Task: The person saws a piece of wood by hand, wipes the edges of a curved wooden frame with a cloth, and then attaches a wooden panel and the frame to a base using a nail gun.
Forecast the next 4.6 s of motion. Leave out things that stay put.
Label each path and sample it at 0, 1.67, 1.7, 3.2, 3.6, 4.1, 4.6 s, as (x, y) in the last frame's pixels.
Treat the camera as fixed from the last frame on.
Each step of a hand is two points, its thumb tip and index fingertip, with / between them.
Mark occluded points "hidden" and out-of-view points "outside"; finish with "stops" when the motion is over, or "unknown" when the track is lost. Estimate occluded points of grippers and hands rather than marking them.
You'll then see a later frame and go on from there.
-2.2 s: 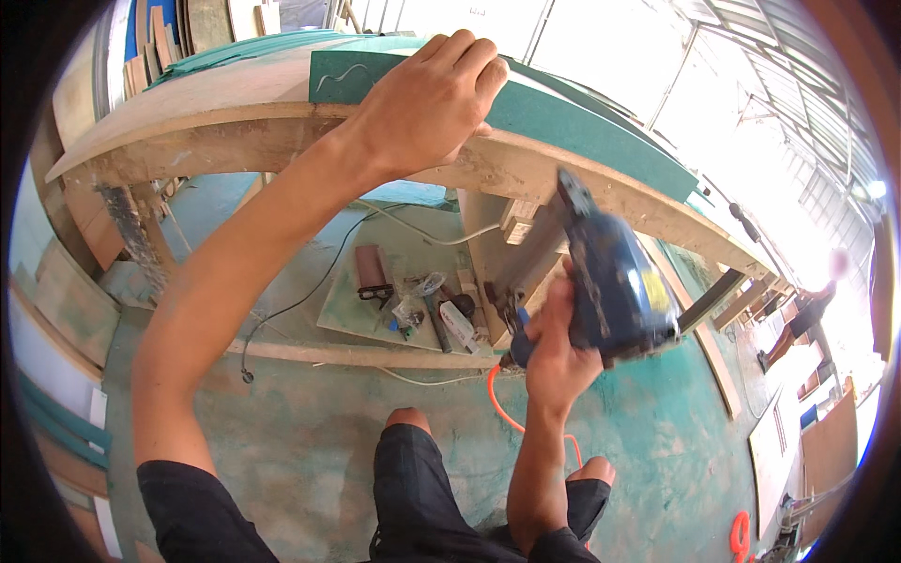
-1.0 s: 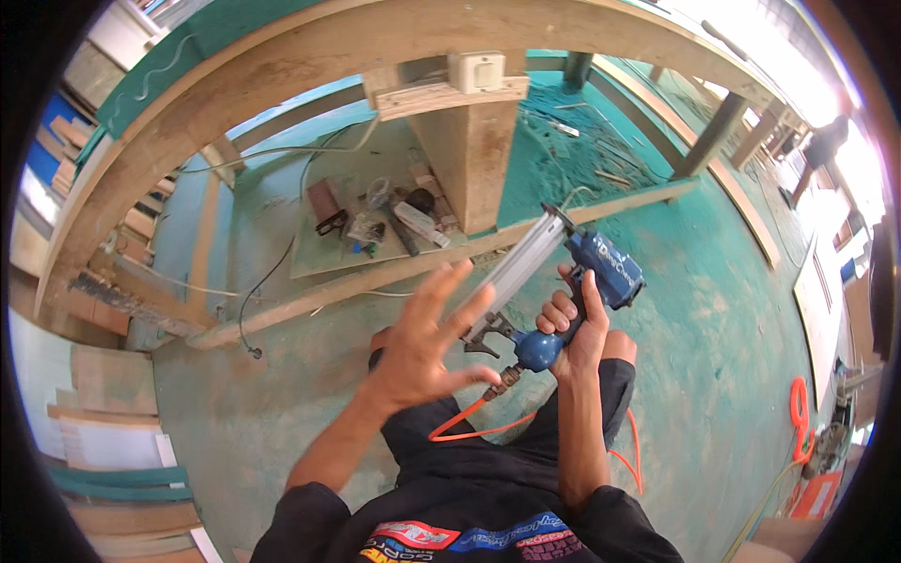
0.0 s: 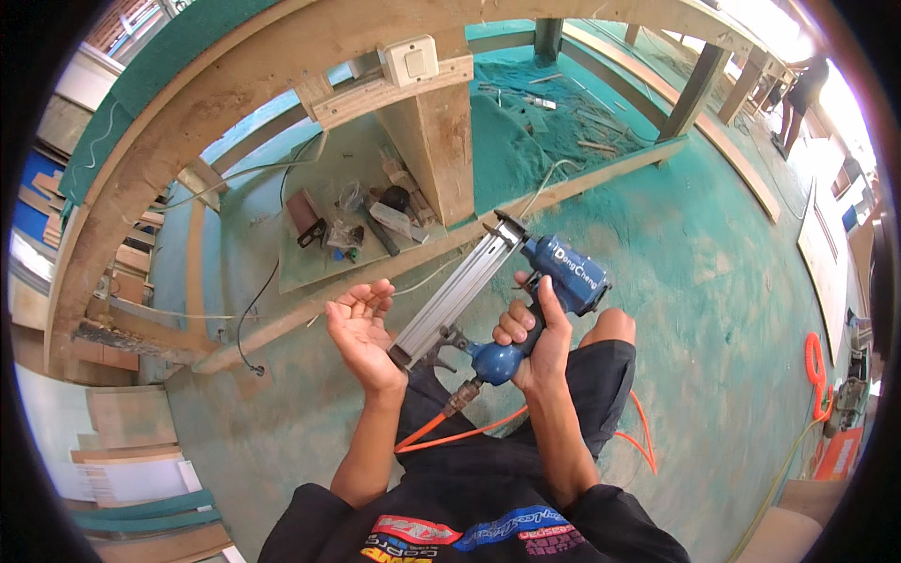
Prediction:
blue pneumatic nail gun: (518, 296) (566, 304) (566, 305) (562, 318) (564, 319) (564, 318) (529, 310)
left hand: (322, 307)/(364, 288) (533, 19)/(527, 31) outside outside outside unknown
right hand: (550, 279)/(519, 275) (586, 293)/(570, 292) (584, 294)/(568, 293) (580, 304)/(566, 305) (581, 306)/(567, 308) (582, 303)/(568, 307) (550, 296)/(533, 300)

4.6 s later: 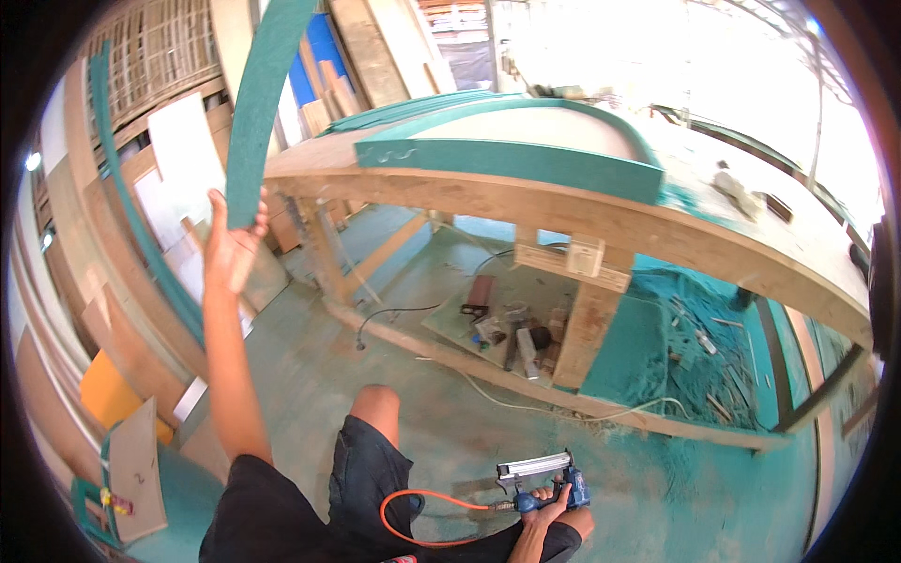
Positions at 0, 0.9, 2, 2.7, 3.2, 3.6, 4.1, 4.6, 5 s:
blue pneumatic nail gun: (549, 483) (452, 473) (415, 464) (413, 472) (414, 470) (440, 331) (421, 223) (420, 221) (427, 224)
short green wooden strip: (262, 84) (307, 161) (306, 183) (339, 165) (353, 157) stops
left hand: (209, 189)/(252, 188) (286, 218)/(274, 199) (285, 218)/(274, 192) (314, 186)/(302, 156) (324, 174)/(312, 141) (323, 173)/(312, 140) (322, 173)/(314, 140) (378, 181)/(372, 144) (386, 173)/(382, 138)
right hand: (572, 486)/(559, 479) (473, 478)/(466, 466) (436, 468)/(424, 456) (432, 477)/(422, 463) (432, 471)/(424, 460) (409, 330)/(424, 330) (399, 237)/(415, 229) (397, 235)/(409, 229) (399, 238)/(415, 236)

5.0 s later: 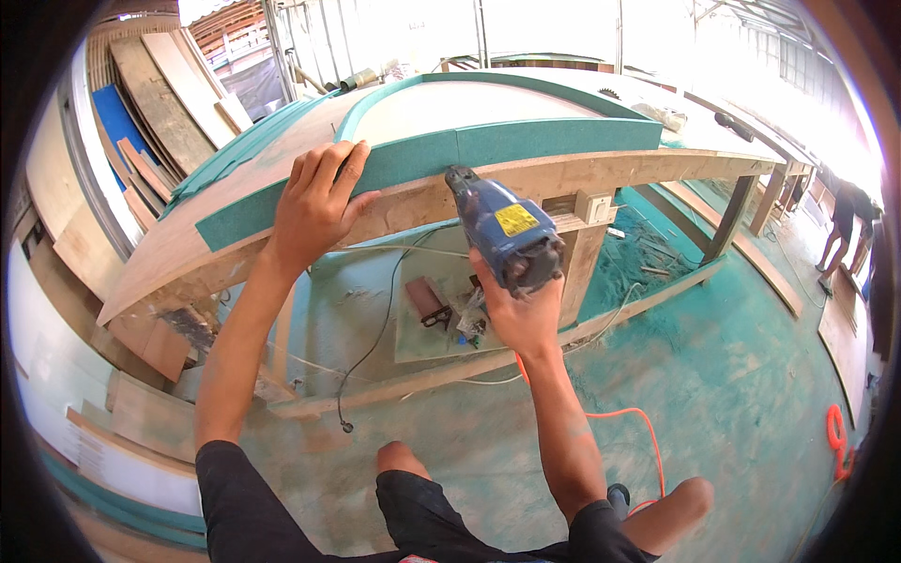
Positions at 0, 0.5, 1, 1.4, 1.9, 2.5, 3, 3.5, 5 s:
blue pneumatic nail gun: (504, 234) (540, 225) (527, 191) (551, 226) (517, 251) (514, 252) (513, 252) (486, 337) (464, 224)
short green wooden strip: (345, 172) (343, 173) (318, 184) (323, 180) (326, 178) (328, 176) (329, 174) (362, 166) (330, 178)
right hand: (474, 266)/(485, 255) (505, 243)/(515, 230) (493, 205)/(499, 201) (517, 234)/(522, 232) (477, 265)/(489, 253) (474, 275)/(488, 261) (471, 275)/(484, 263) (448, 364)/(467, 336) (430, 281)/(457, 225)

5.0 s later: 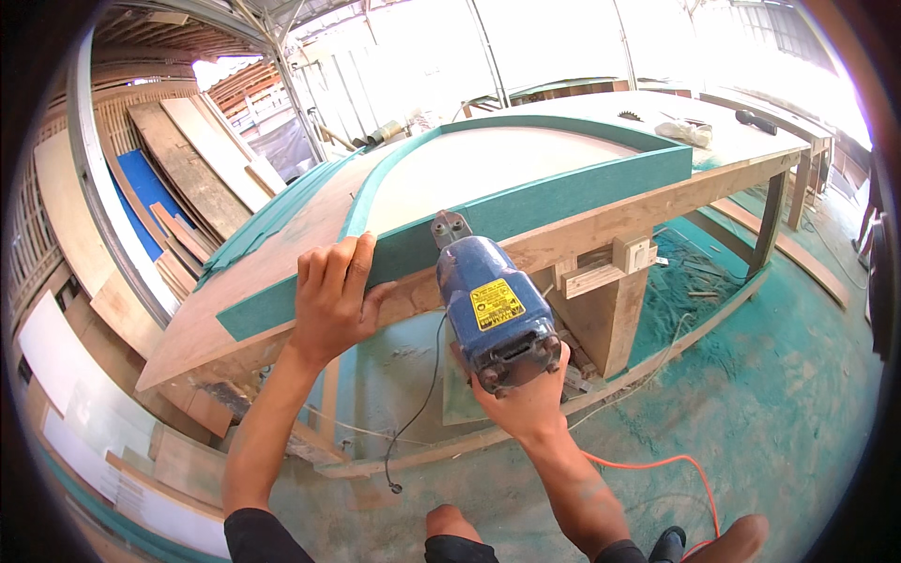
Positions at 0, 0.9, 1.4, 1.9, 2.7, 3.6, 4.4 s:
blue pneumatic nail gun: (490, 307) (536, 339) (528, 336) (528, 339) (535, 351) (509, 364) (492, 336)
left hand: (388, 283)/(370, 234) (388, 282)/(370, 232) (389, 281)/(371, 231) (390, 282)/(372, 230) (388, 281)/(374, 231) (367, 290)/(343, 244) (369, 289)/(347, 242)
right hand: (459, 370)/(482, 310) (504, 374)/(515, 356) (498, 370)/(503, 353) (494, 373)/(498, 355) (495, 386)/(511, 370) (473, 400)/(489, 380) (448, 362)/(481, 336)

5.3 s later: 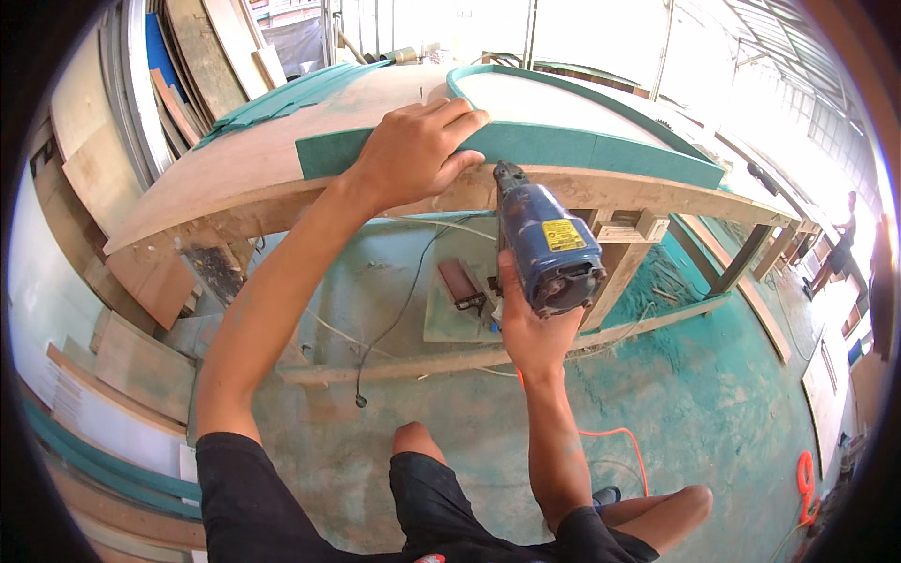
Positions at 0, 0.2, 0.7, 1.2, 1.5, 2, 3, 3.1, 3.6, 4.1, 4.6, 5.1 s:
blue pneumatic nail gun: (543, 245) (533, 243) (521, 240) (519, 241) (539, 249) (554, 237) (556, 216) (556, 215) (551, 208) (556, 211) (605, 345) (597, 376)
short green wooden strip: (439, 144) (443, 141) (443, 139) (446, 140) (446, 141) (448, 143) (457, 144) (458, 144) (453, 144) (456, 144) (449, 147) (459, 162)
left hand: (477, 158)/(480, 118) (472, 140)/(470, 111) (464, 140)/(473, 112) (461, 138)/(467, 108) (458, 141)/(464, 111) (460, 142)/(477, 119) (474, 147)/(411, 138) (474, 147)/(411, 139) (450, 137)/(415, 138) (446, 131)/(411, 136) (439, 137)/(406, 143) (420, 142)/(390, 147)
right hand: (499, 269)/(523, 251) (492, 266)/(514, 251) (485, 268)/(498, 258) (479, 280)/(495, 265) (495, 272)/(510, 267) (510, 252)/(526, 256) (590, 239)/(564, 181) (590, 234)/(562, 177) (584, 231)/(555, 175) (582, 227)/(561, 172) (622, 366)/(611, 334) (607, 390)/(598, 366)

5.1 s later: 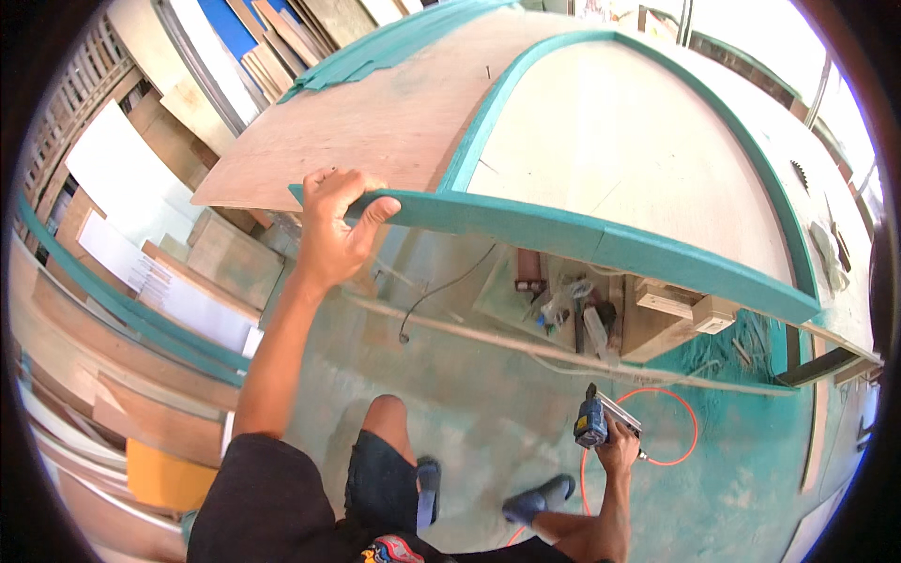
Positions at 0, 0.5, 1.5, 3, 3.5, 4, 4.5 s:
blue pneumatic nail gun: (601, 419) outside (733, 552) (624, 452) (518, 347) stops
short green wooden strip: (450, 213) (478, 242) (494, 222) (557, 239) (530, 227) (537, 230) (538, 230)
left hand: (397, 197)/(379, 190) (460, 222)/(438, 221) (600, 259)/(567, 228) (578, 246)/(559, 235) (605, 215)/(565, 218) (620, 228)/(588, 228) (614, 222)/(580, 221)
right hand: (602, 438)/(607, 412) outside (724, 550)/(723, 555) (647, 436)/(616, 443) (547, 339)/(520, 325) stops

